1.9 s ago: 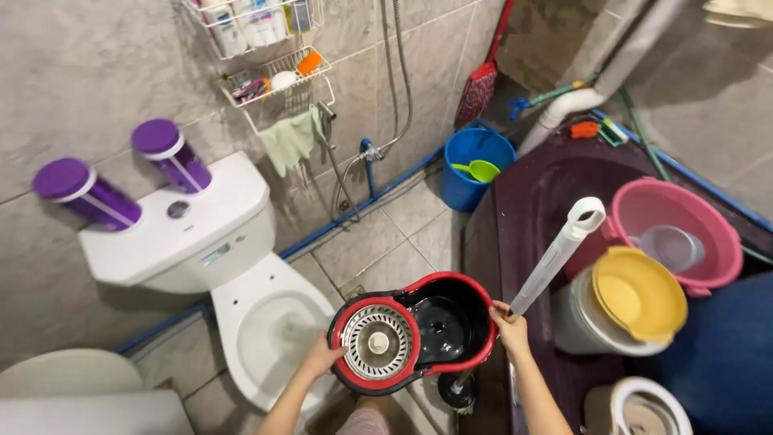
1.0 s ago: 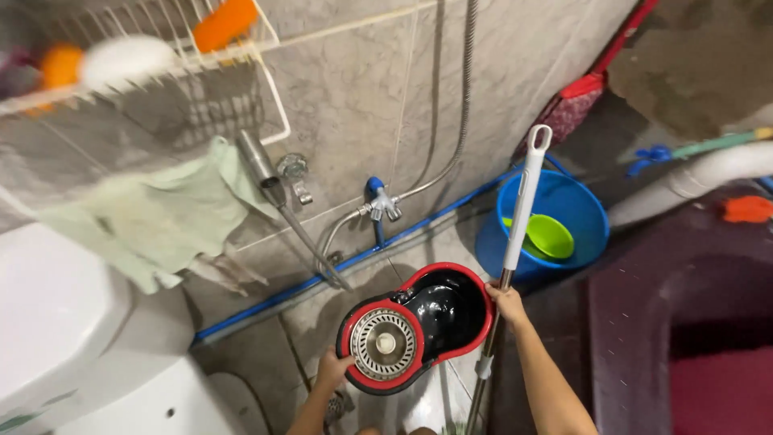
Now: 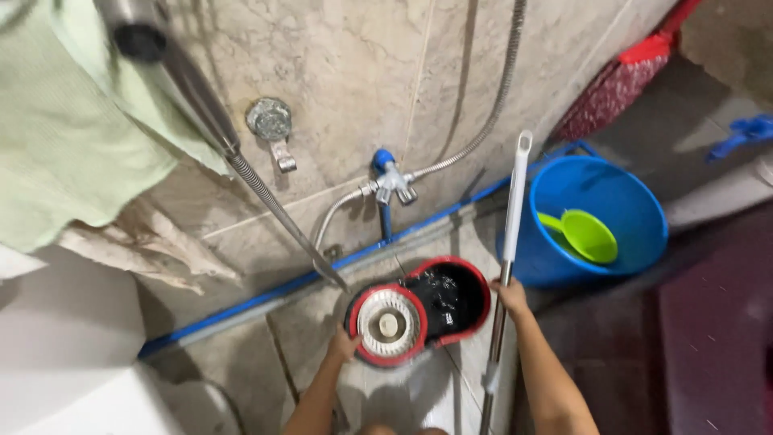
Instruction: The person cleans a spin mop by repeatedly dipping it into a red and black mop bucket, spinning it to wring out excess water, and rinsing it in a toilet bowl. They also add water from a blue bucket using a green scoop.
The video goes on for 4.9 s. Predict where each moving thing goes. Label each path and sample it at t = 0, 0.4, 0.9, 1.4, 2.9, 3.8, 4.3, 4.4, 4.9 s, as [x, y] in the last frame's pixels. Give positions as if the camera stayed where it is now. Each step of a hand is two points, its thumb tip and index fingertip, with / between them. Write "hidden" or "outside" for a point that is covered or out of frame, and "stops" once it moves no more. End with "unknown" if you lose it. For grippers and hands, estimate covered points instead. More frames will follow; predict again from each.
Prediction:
spin mop with white and steel handle: [502, 294] [656, 379] hidden [755, 205] outside outside [564, 201] [550, 199] [528, 198]
left hand: [363, 334]/[337, 319] [351, 392]/[334, 376] outside outside unknown
right hand: [490, 284]/[493, 281] [656, 339]/[657, 351] unknown

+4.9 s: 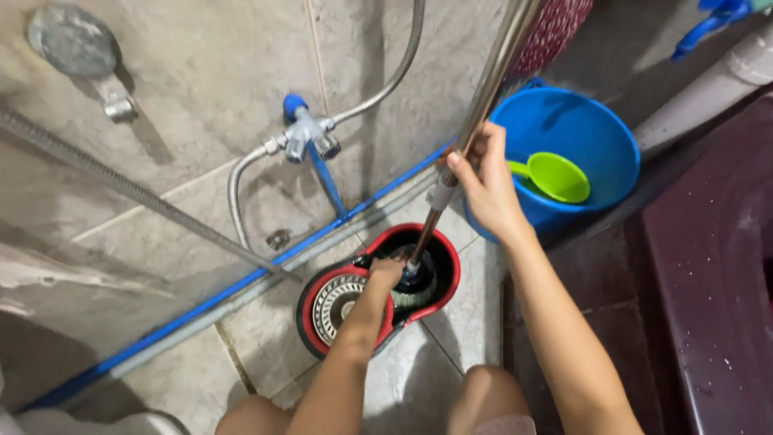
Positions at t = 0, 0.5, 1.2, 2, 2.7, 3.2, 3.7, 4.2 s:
spin mop with white and steel handle: [467, 143] [475, 151] [458, 131] [481, 149] [457, 148] [459, 122] outside hidden
left hand: [396, 263]/[407, 258] [389, 269]/[391, 275] [399, 267]/[401, 258] [402, 279]/[394, 273] [442, 228]/[423, 215] [491, 176]/[450, 138] [543, 205]/[452, 165] unknown
right hand: [452, 156]/[466, 133] [464, 151]/[477, 128] [436, 148]/[452, 126] [436, 188]/[467, 164] [444, 100]/[452, 110] [431, 162]/[402, 133] unknown

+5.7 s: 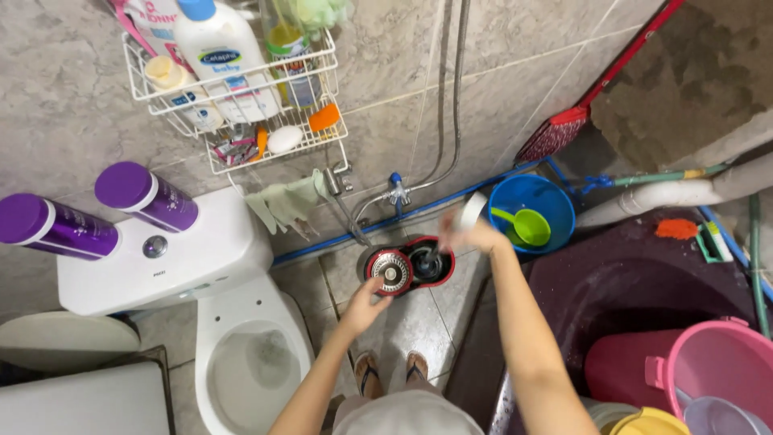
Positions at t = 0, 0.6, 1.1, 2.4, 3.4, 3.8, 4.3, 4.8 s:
spin mop with white and steel handle: [449, 239] [462, 222] [466, 206] [457, 232] [455, 234] [419, 258] [357, 264] [349, 259]
left hand: [390, 299]/[382, 280] [497, 206]/[478, 206] [499, 240]/[486, 187] [355, 304]/[342, 289] [352, 339]/[342, 328] [326, 364]/[318, 354] [287, 383]/[281, 371] [324, 356]/[322, 344]
right hand: [436, 255]/[439, 236] [437, 237]/[476, 220] [479, 188]/[495, 185] [456, 219]/[473, 200] [446, 213]/[468, 195] [412, 226]/[431, 197] [354, 247]/[373, 225] [351, 252]/[355, 232]

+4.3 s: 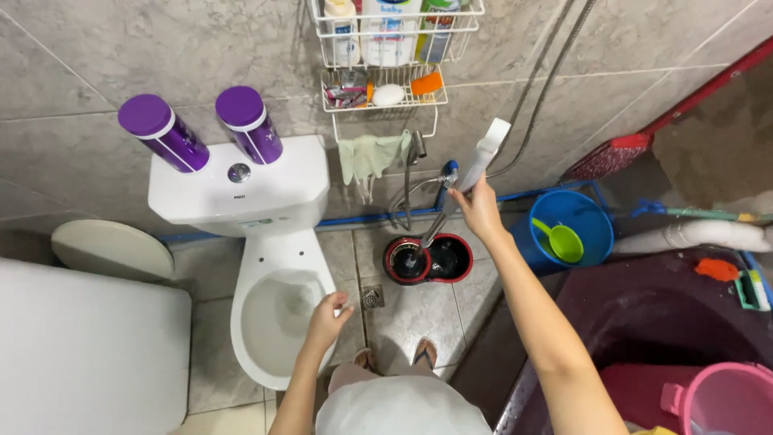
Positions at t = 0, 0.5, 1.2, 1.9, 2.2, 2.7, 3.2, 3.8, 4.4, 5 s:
spin mop with white and steel handle: [451, 205] [435, 205] [464, 207] [471, 196] [456, 185] [448, 181] [425, 215] [427, 223] [428, 256] [424, 247]
left hand: [352, 307]/[346, 297] [379, 297]/[378, 287] [428, 243]/[431, 223] [422, 236]/[415, 229] [419, 258]/[409, 237] [359, 293]/[344, 276] [343, 306]/[333, 291] [326, 328]/[316, 317] [336, 335]/[328, 326] [341, 332]/[336, 326]
right hand: [452, 189]/[472, 173] [438, 199]/[446, 182] [465, 183]/[470, 182] [469, 169]/[480, 171] [450, 180]/[453, 170] [448, 146]/[476, 136] [423, 190]/[433, 194] [427, 193]/[438, 197] [421, 249]/[433, 248] [411, 233]/[425, 238]

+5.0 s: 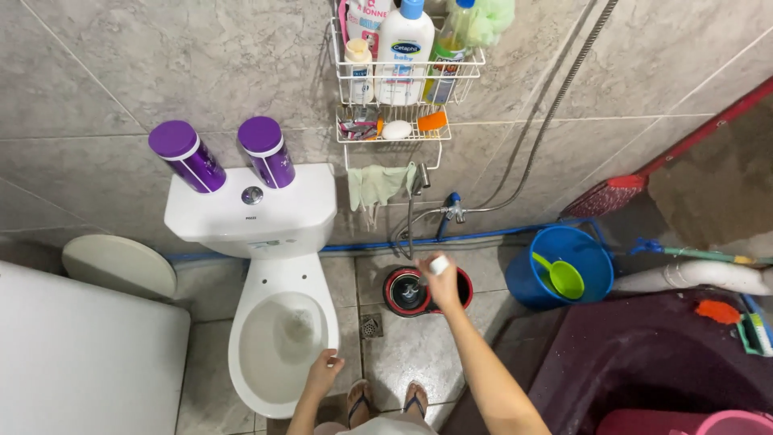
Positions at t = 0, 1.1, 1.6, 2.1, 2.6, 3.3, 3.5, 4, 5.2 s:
spin mop with white and steel handle: [428, 275] [439, 263] [446, 249] [453, 240] [448, 238] [430, 265] [434, 270] [429, 272] [453, 239]
left hand: [342, 359]/[337, 353] [362, 350]/[356, 343] [358, 347]/[353, 343] [359, 341]/[355, 336] [373, 337]/[368, 328] stops
right hand: [415, 261]/[429, 266] [434, 236]/[447, 244] [439, 217]/[449, 220] [452, 198]/[462, 207] [445, 200]/[452, 206] [422, 246]/[427, 249] [430, 255]/[440, 255] [423, 263]/[431, 259] [460, 208]/[469, 197]

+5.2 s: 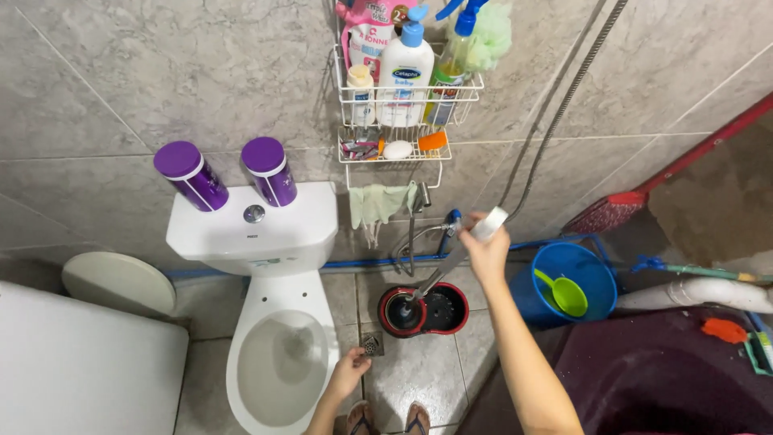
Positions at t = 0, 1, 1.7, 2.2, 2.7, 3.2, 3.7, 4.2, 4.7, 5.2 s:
spin mop with white and steel handle: [453, 260] [436, 285] [453, 255] [427, 297] [426, 302] [428, 299] [429, 299] [429, 301] [429, 304] [428, 308]
left hand: [370, 359]/[366, 351] [369, 358]/[365, 351] [377, 354]/[372, 347] [372, 359]/[368, 349] [369, 364]/[365, 355] [372, 369]/[368, 360] [376, 372]/[372, 363] [376, 373]/[371, 364] [374, 376]/[369, 366] [373, 380]/[369, 371]
right hand: [460, 229]/[469, 218] [431, 274]/[441, 271] [453, 222]/[464, 215] [422, 297]/[425, 289] [422, 308]/[424, 296] [428, 305]/[434, 299] [428, 306]/[436, 298] [427, 307]/[438, 296] [430, 309]/[439, 298] [428, 314]/[438, 301]

